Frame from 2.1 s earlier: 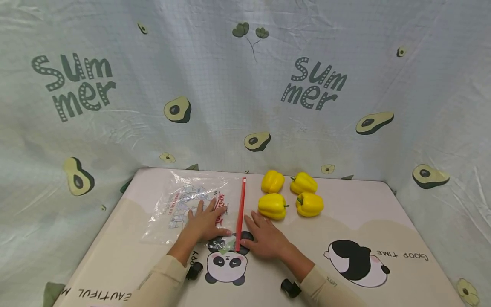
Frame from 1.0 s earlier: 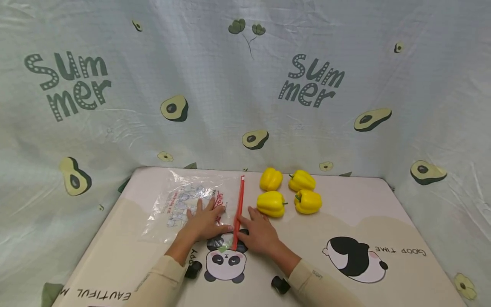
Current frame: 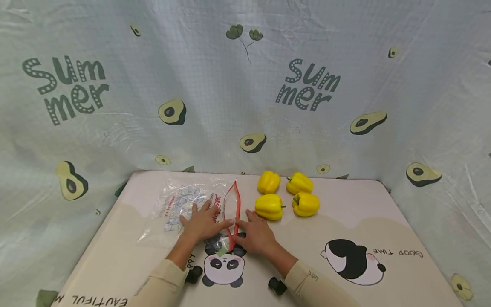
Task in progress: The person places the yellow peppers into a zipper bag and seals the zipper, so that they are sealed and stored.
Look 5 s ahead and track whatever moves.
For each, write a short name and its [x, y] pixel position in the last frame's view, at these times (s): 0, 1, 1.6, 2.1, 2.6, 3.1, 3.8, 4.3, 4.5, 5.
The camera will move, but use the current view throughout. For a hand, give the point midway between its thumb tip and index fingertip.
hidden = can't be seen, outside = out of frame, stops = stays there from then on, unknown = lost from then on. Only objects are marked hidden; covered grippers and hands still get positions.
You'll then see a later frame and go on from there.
clear zipper bag with red seal: [194, 211] [194, 211] [192, 210] [187, 210] stops
left hand: [221, 214] [206, 206] [203, 203] [204, 206] stops
right hand: [231, 229] [231, 227] [229, 223] [227, 218] [225, 213] [223, 212] [240, 204] [259, 201] [263, 201] [269, 204]

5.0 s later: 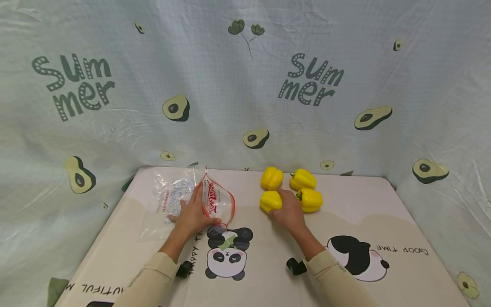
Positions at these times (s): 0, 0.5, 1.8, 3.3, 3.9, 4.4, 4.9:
yellow bell pepper: [272, 201] [266, 202] [232, 204] [225, 201] [226, 198] stops
right hand: [272, 200] [264, 200] [230, 203] [224, 201] [226, 202] [227, 197] [226, 197]

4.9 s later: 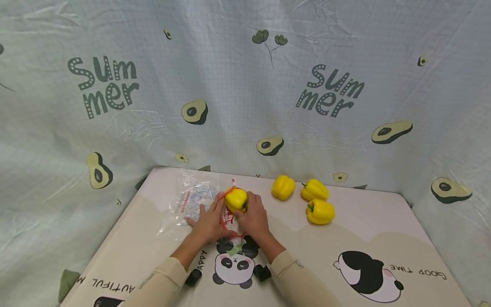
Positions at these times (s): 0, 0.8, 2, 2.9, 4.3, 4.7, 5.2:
yellow bell pepper: [236, 200] [233, 198] [232, 196] [227, 194] stops
right hand: [237, 202] [236, 200] [235, 195] [232, 193] [242, 199] [254, 197] [276, 194]

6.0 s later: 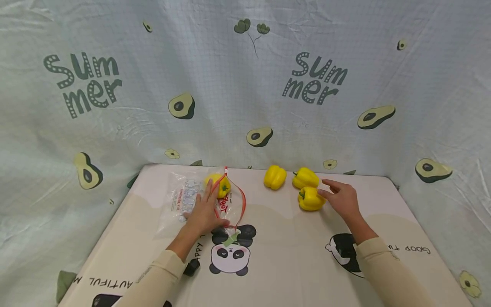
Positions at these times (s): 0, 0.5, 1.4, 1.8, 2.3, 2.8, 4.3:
yellow bell pepper: [311, 199] [312, 198] [306, 203] [301, 204] [295, 204] [285, 204] [255, 202]
right hand: [317, 185] [312, 196] [305, 202] [301, 202] [295, 202] [285, 202] [256, 200]

